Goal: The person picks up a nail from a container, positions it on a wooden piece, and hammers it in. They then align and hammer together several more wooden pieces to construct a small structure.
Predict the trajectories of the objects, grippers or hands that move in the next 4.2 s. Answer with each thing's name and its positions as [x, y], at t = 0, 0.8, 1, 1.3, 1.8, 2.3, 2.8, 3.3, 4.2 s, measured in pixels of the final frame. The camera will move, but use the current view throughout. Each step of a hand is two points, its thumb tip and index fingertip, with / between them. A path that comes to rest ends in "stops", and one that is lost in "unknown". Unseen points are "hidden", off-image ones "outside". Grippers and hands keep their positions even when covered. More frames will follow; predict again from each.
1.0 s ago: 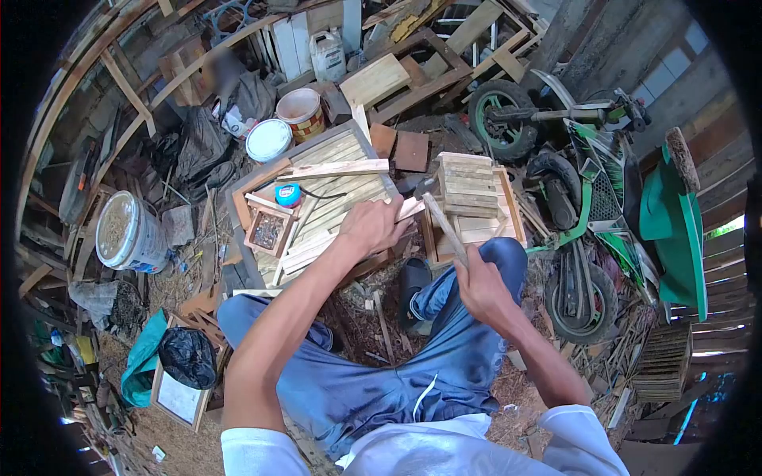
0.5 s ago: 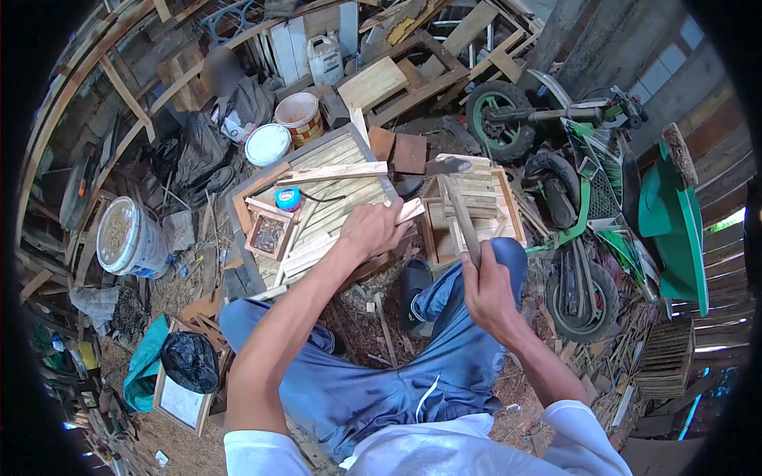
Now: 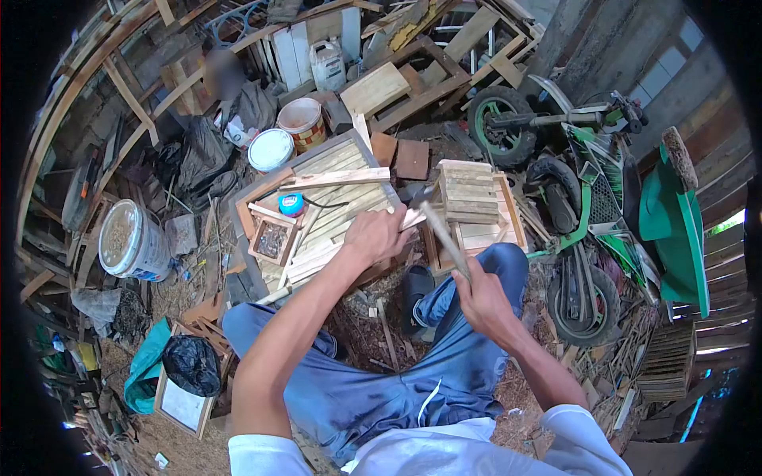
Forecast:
wooden-handled hammer: [443, 236] [446, 234] [462, 220] [464, 220] [458, 223] [459, 218] [421, 197] [425, 223] [437, 241]
long wooden strip piece: [350, 244] [350, 246] [351, 246] [352, 246] [352, 246] [346, 243] [333, 187] [376, 177] [388, 181]
left hand: [409, 232]/[397, 215] [410, 232]/[397, 215] [410, 232]/[397, 215] [409, 233]/[398, 213] [409, 233]/[397, 215] [406, 232]/[395, 212] [379, 215]/[388, 207] [388, 248]/[385, 228] [399, 227]/[395, 216]
right hand: [458, 271]/[468, 263] [458, 271]/[469, 266] [465, 264]/[474, 262] [464, 269]/[474, 268] [468, 266]/[477, 265] [466, 260]/[477, 264] [400, 230]/[421, 215] [397, 226]/[410, 228] [432, 265]/[438, 261]

